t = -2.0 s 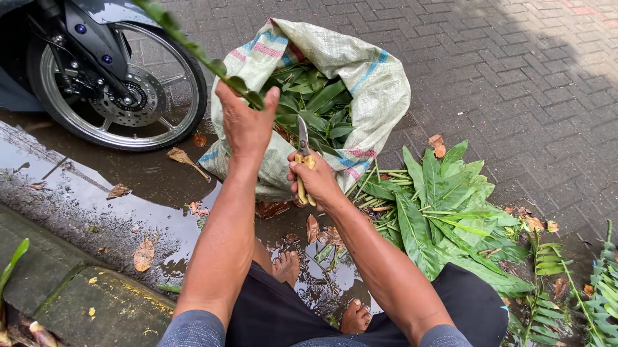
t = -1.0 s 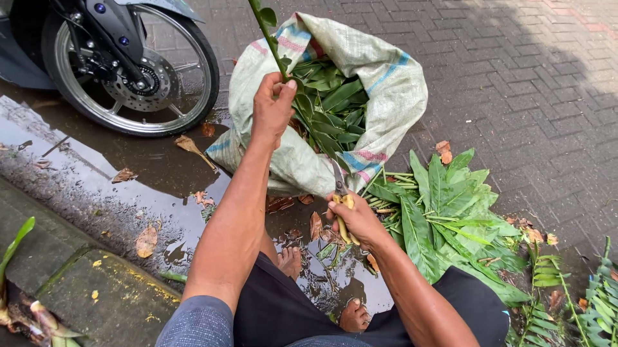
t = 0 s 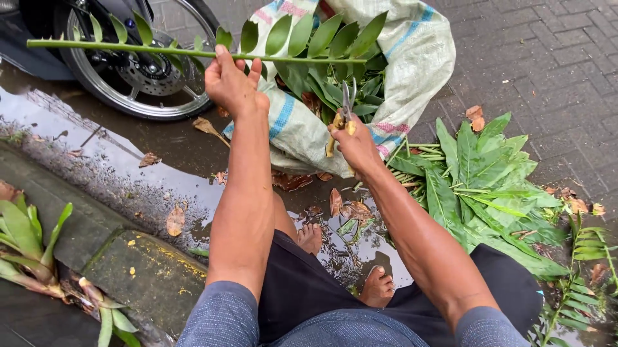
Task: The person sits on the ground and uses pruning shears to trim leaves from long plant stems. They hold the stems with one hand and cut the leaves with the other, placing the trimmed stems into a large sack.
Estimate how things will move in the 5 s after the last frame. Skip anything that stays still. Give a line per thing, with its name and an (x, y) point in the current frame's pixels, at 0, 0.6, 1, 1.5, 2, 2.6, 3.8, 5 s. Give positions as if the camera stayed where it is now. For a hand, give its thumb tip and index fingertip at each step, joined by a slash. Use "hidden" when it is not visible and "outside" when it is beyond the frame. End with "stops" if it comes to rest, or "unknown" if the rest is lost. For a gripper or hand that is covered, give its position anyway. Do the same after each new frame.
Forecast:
yellow-handled pruning shears: (345, 118) (348, 104) (348, 106) (346, 97) (348, 108) (349, 104) (349, 113) (334, 117)
long green stem with leaflets: (203, 54) (204, 59) (196, 57) (194, 55) (187, 52) (191, 48) (194, 53) (195, 46)
left hand: (218, 49)/(227, 55) (208, 53)/(218, 60) (206, 51)/(217, 60) (214, 52)/(225, 61) (218, 51)/(228, 61) (218, 49)/(228, 59) (226, 53)/(235, 63) (235, 52)/(241, 62)
right hand: (332, 131)/(335, 113) (336, 114)/(334, 102) (337, 121)/(336, 107) (333, 102)/(330, 102) (333, 117)/(335, 123) (349, 123)/(347, 120) (342, 123)/(337, 122) (323, 129)/(323, 129)

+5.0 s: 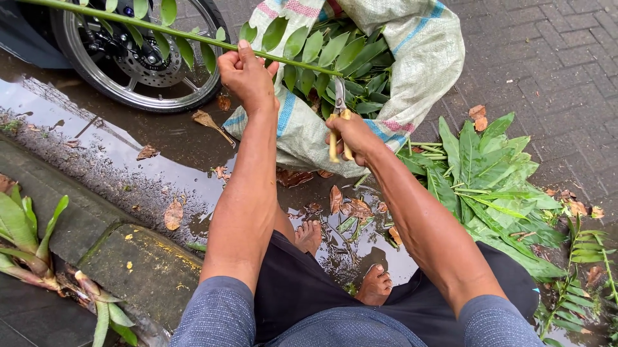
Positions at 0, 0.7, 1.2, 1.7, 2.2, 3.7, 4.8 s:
yellow-handled pruning shears: (340, 114) (341, 107) (345, 107) (385, 159) (418, 165) (374, 183) (368, 103)
long green stem with leaflets: (198, 37) (216, 39) (215, 36) (193, 34) (220, 30) (263, 70) (227, 61)
left hand: (240, 43)/(246, 54) (249, 43)/(253, 55) (255, 42)/(259, 55) (235, 38)/(240, 48) (255, 39)/(257, 46) (281, 49)/(278, 62) (266, 46)/(265, 61)
right hand: (328, 125)/(329, 126) (333, 118)/(333, 119) (336, 117)/(336, 117) (375, 163)/(374, 171) (405, 163)/(401, 171) (368, 185)/(365, 177) (356, 116)/(358, 114)

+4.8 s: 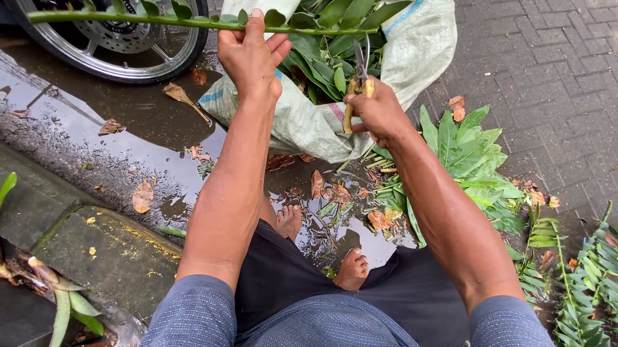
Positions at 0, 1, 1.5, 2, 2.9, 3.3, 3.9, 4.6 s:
yellow-handled pruning shears: (361, 85) (354, 96) (353, 94) (348, 93) (343, 107) (340, 93) (334, 90) (329, 105)
long green stem with leaflets: (208, 24) (209, 27) (218, 30) (235, 25) (205, 24) (208, 29) (208, 27) (197, 28)
left hand: (254, 10)/(251, 28) (258, 28)/(256, 36) (262, 24)/(259, 38) (276, 27)/(271, 38) (265, 24)/(262, 39) (264, 26)/(262, 40) (267, 28)/(264, 43) (262, 26)/(260, 42)
right hand: (348, 97)/(350, 96) (341, 98)/(342, 101) (346, 112)/(343, 108) (341, 107)/(337, 106) (331, 114)/(327, 116) (333, 110)/(329, 99) (324, 104)/(323, 100) (316, 113)/(314, 115)

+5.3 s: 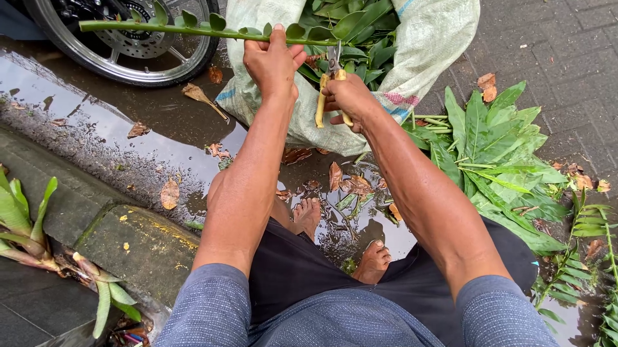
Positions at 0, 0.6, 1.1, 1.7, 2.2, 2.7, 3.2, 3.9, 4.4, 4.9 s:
yellow-handled pruning shears: (334, 77) (337, 96) (374, 63) (393, 46) (395, 49) (378, 72) (400, 61) (427, 88) (523, 106) (471, 123)
long green stem with leaflets: (212, 33) (218, 30) (258, 57) (259, 55) (191, 38) (276, 60) (298, 68) (305, 30) stops
left hand: (277, 25)/(273, 42) (281, 28)/(279, 39) (298, 34)/(301, 53) (289, 45)/(286, 53) (214, 23)/(222, 29) (320, 38)/(318, 45) (325, 51)/(315, 67) (291, 34)/(287, 51) (458, 151)/(452, 159) (426, 133)/(415, 143)
right hand: (325, 91)/(326, 89) (325, 103)/(323, 107) (366, 37)/(364, 48) (366, 45)/(374, 38) (374, 47)/(382, 45) (388, 39)/(379, 52) (388, 45)/(396, 47) (412, 86)/(415, 77) (501, 103)/(513, 83) (440, 123)/(438, 98)

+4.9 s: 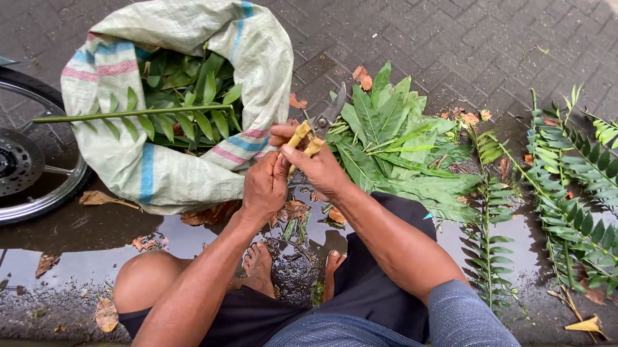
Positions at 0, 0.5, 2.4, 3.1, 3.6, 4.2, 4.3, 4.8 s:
yellow-handled pruning shears: (313, 133) (325, 117) (259, 137) (246, 150) (240, 149) (236, 156) stops
long green stem with leaflets: (140, 113) (140, 113) (14, 178) (122, 182) (124, 183) (113, 189) (116, 189) (122, 191)
left hand: (285, 157)/(286, 167) (273, 146)/(270, 161) (113, 88)/(82, 99) (199, 147)/(186, 142) (196, 145)/(182, 139) (179, 147)/(161, 148) (184, 148)/(166, 145) (189, 149)/(170, 143)
right hand: (281, 147)/(275, 126) (313, 135)/(303, 113) (254, 154)/(259, 128) (245, 165)/(249, 164) (237, 163)/(234, 160) (236, 170)/(239, 169) (235, 168)/(241, 167) (231, 169)/(235, 171)

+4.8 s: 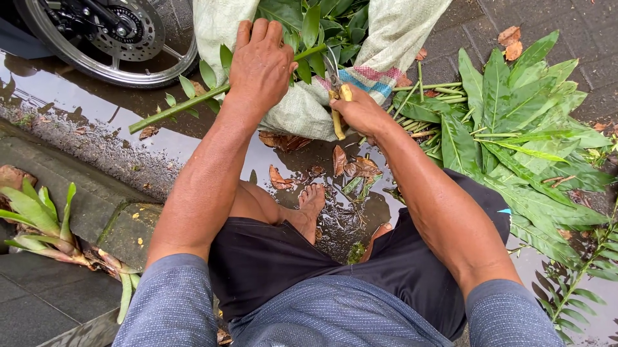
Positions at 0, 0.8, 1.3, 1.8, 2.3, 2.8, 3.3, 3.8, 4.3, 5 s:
yellow-handled pruning shears: (339, 91) (332, 86) (331, 88) (331, 85) (344, 86) (341, 93) (333, 94) (341, 92) (385, 56) (378, 47)
long green stem with leaflets: (227, 88) (239, 91) (245, 99) (239, 92) (238, 86) (237, 91) (229, 82) (225, 77) (268, 81) (283, 74)
left hand: (298, 66)/(282, 52) (307, 61)/(300, 59) (303, 62)/(296, 62) (304, 62)/(288, 54) (304, 58)/(288, 49) (313, 73)/(298, 64) (309, 76)/(296, 66) (300, 67)/(285, 67) (342, 63)/(326, 48) (316, 77)/(315, 71)
right hand: (333, 102)/(336, 106) (322, 100)/(314, 101) (323, 109)/(318, 95) (318, 97)/(319, 103) (340, 108)/(337, 102) (347, 114)/(344, 105) (335, 114)/(332, 114) (338, 108)/(338, 112) (357, 56)/(371, 59) (362, 66)/(369, 58)

